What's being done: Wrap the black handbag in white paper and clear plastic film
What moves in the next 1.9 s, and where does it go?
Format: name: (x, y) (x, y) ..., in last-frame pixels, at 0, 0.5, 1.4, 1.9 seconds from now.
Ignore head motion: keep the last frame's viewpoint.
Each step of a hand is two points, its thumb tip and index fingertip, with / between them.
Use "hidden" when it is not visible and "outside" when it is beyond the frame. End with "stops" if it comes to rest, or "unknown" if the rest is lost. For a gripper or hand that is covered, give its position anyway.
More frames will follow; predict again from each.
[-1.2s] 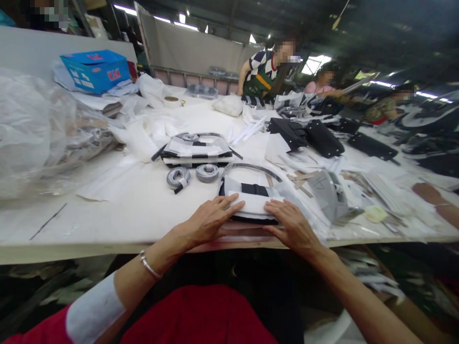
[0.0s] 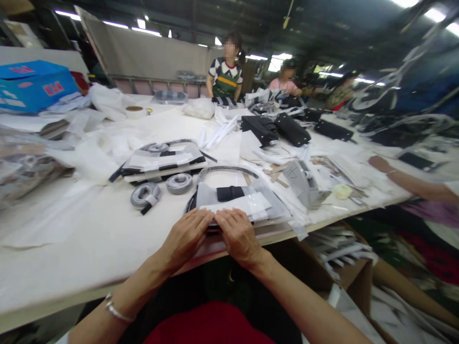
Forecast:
left hand: (203, 227)/(215, 215) (209, 239)/(214, 221) (193, 234)/(211, 222) (199, 228)/(212, 216)
right hand: (222, 228)/(213, 216) (218, 230)/(214, 218) (282, 194)/(276, 194) (217, 226)/(211, 210)

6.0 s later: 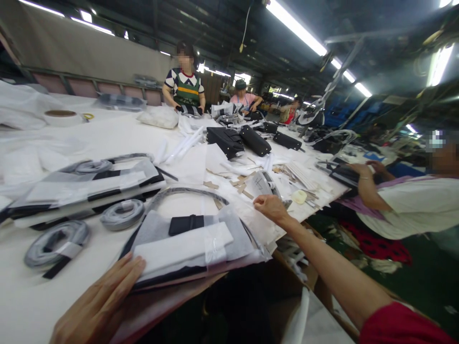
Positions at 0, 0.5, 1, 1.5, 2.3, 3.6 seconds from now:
black handbag wrapped in white paper: (188, 243) (186, 244) (179, 246) (181, 245) (185, 244) (177, 247)
translucent white paper strip: (257, 191) (210, 212) (142, 284) (173, 264) (176, 262) (161, 272)
left hand: (117, 295)/(140, 267) (119, 289)/(143, 269) (127, 290)/(142, 267) (124, 290)/(144, 266) (126, 290)/(146, 264) (130, 290)/(147, 267)
right hand: (258, 203)/(254, 205) (215, 215)/(214, 219) (152, 320)/(142, 325) (222, 261)/(217, 217) (214, 273)/(212, 219) (170, 308)/(160, 284)

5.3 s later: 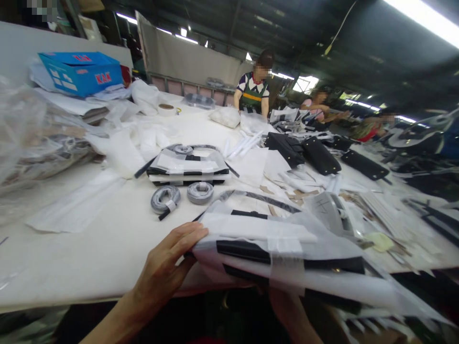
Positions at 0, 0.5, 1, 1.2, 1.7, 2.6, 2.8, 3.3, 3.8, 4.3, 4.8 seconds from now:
black handbag wrapped in white paper: (262, 241) (271, 248) (257, 227) (257, 230) (255, 233) (249, 232) (251, 234) stops
translucent white paper strip: (208, 255) (218, 267) (233, 255) (219, 266) (227, 247) (219, 250) (220, 257) (223, 268) (228, 254) (222, 272) (227, 248)
left hand: (193, 248)/(205, 234) (198, 255)/(213, 239) (213, 244)/(225, 230) (213, 247)/(228, 235) (218, 253)/(228, 239) (220, 249)/(224, 232) (218, 250)/(227, 240) (219, 254)/(232, 250) (220, 256)/(229, 255) (223, 256)/(229, 255) (223, 251)/(232, 245)

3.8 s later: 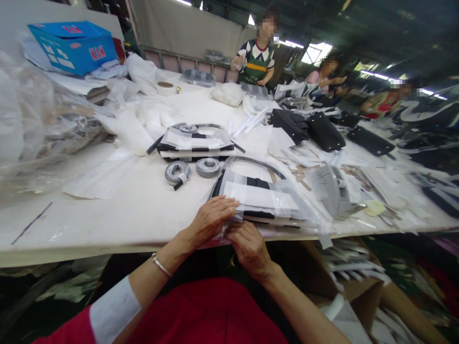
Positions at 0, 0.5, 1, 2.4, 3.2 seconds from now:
translucent white paper strip: (237, 213) (233, 226) (236, 208) (236, 202) (233, 195)
right hand: (233, 238)/(224, 240) (238, 241)/(229, 245) (241, 235)/(231, 240) (237, 201)/(240, 206) (235, 203)/(239, 206)

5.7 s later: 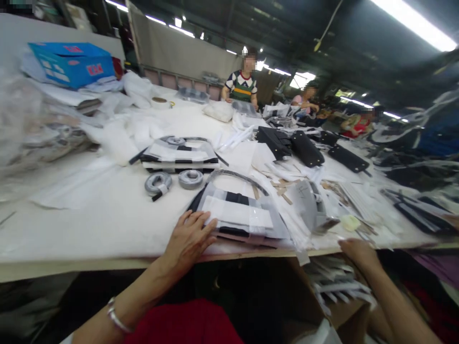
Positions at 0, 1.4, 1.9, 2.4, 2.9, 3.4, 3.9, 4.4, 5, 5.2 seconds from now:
left hand: (212, 233)/(216, 221) (215, 243)/(220, 221) (213, 241)/(219, 222) (211, 235)/(222, 215) (248, 226)/(248, 203) (254, 232)/(252, 233) (247, 239)/(253, 235) (243, 238)/(250, 235) stops

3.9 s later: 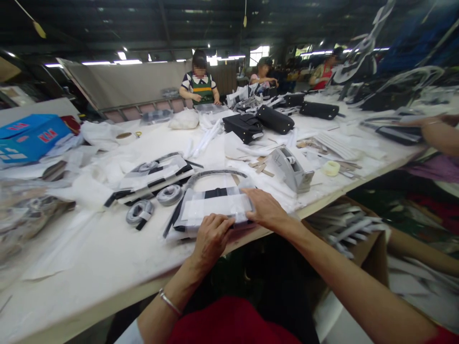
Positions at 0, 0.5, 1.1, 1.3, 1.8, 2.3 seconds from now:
left hand: (231, 228)/(235, 222) (229, 228)/(232, 223) (226, 226)/(227, 223) (226, 226)/(227, 223) (199, 200)/(197, 193) (192, 199)/(195, 202)
right hand: (249, 213)/(241, 191) (251, 209)/(235, 186) (245, 206)/(243, 201) (245, 206)/(242, 201) (246, 198)/(241, 196) (245, 197)/(244, 202)

